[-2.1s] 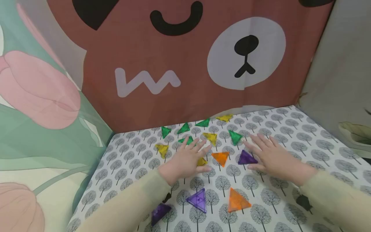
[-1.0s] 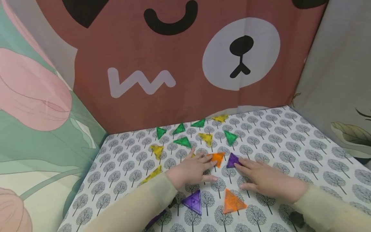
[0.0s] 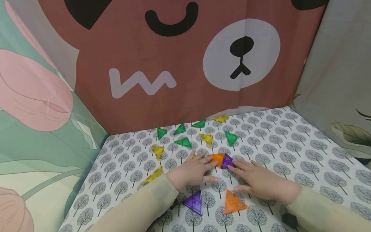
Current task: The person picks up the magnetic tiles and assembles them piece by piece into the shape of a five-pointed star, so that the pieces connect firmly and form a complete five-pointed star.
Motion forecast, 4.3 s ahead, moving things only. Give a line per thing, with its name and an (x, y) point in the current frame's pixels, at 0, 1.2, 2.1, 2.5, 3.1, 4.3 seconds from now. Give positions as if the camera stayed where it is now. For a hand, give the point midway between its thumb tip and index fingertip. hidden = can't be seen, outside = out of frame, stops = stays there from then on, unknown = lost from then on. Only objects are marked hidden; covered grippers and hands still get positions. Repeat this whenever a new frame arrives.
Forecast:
orange triangle tile: (218, 159) hidden hidden hidden (219, 163) (228, 165)
purple triangle tile: (227, 162) (229, 162) (229, 162) (229, 162) (229, 164) (239, 166)
orange triangle tile: (234, 203) (250, 172) (239, 159) (236, 159) (235, 156) (251, 179)
right hand: (232, 178) (253, 186) (239, 163) (235, 164) (232, 172) (243, 173)

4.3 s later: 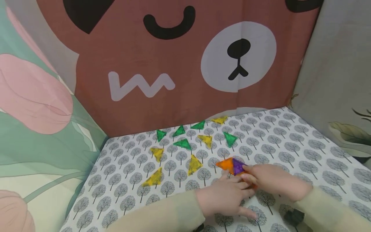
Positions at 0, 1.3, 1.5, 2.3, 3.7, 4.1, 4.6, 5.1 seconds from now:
purple triangle tile: (238, 166) (237, 162) (237, 162) (237, 162) (232, 160) stops
orange triangle tile: (250, 179) (243, 170) (243, 170) (244, 170) (243, 167) stops
purple triangle tile: hidden (216, 195) (221, 190) (224, 174) stops
purple triangle tile: hidden (150, 207) hidden hidden (157, 213) (168, 211) (214, 206) (251, 200)
left hand: (261, 205) (214, 206) (218, 198) (222, 184) (157, 229) (167, 230) (211, 222) (238, 208)
right hand: (242, 173) (241, 169) (241, 169) (241, 171) (239, 168) (246, 165) (246, 159) (245, 161)

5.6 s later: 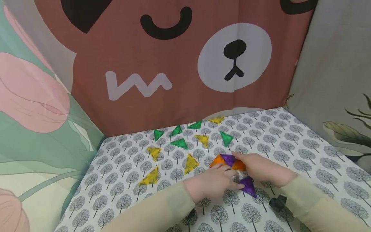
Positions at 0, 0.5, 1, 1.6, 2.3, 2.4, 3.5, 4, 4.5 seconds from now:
purple triangle tile: (248, 186) (244, 180) (241, 178) (243, 176) hidden hidden hidden (242, 174) (242, 174)
yellow triangle tile: (151, 177) (151, 177) (151, 177) (151, 177) (151, 177) (152, 177) (167, 171) (175, 170) (178, 171)
yellow triangle tile: (191, 164) (191, 164) (191, 164) (191, 164) (191, 164) (189, 164) (187, 166) (185, 169) (185, 170)
left hand: (239, 193) (233, 176) (219, 165) (216, 171) (147, 178) (148, 180) (168, 177) (175, 175) (177, 175)
right hand: (241, 159) (240, 158) (240, 159) (238, 155) (204, 163) (201, 165) (193, 169) (191, 170) (191, 172)

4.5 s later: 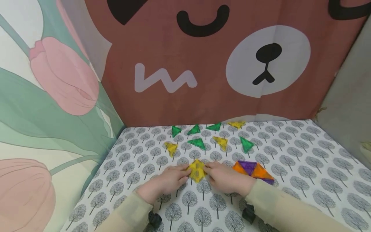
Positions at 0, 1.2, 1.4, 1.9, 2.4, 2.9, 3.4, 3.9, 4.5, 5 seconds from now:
yellow triangle tile: (172, 148) (173, 148) (174, 148) (176, 152) (183, 150) (188, 150) stops
yellow triangle tile: (221, 142) (221, 142) (221, 142) (221, 142) (221, 142) (221, 142) (221, 142) (224, 145) (226, 146) (227, 147)
left hand: (192, 174) (177, 147) (177, 147) (176, 149) (181, 149) (185, 145) (191, 138) (222, 143) (224, 145) (223, 151)
right hand: (207, 174) (204, 144) (204, 145) (201, 150) (200, 150) (200, 152) (220, 131) (253, 144) (254, 150) (252, 152)

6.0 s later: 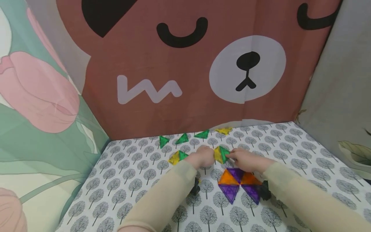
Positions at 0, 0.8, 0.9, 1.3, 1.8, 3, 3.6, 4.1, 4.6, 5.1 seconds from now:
green triangle tile: (163, 141) (162, 138) (162, 138) (161, 136) hidden (176, 140) stops
left hand: (213, 160) (166, 141) (167, 142) (171, 144) unknown
right hand: (231, 159) (198, 139) (197, 139) (187, 142) (188, 149) (190, 144) (190, 144) (197, 138) (229, 133) (226, 136)

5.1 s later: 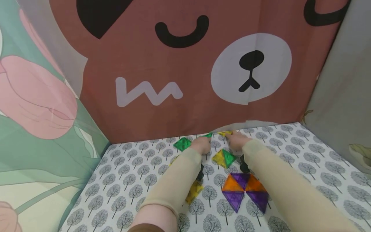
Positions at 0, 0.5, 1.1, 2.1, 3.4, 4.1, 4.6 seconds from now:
green triangle tile: (209, 136) (212, 138) (213, 139) (215, 138) stops
left hand: (211, 142) (209, 148) (210, 147) (213, 142) (216, 167) (218, 184) (219, 184)
right hand: (229, 139) (232, 142) (231, 143) (226, 141) (234, 162) (276, 183) (278, 189)

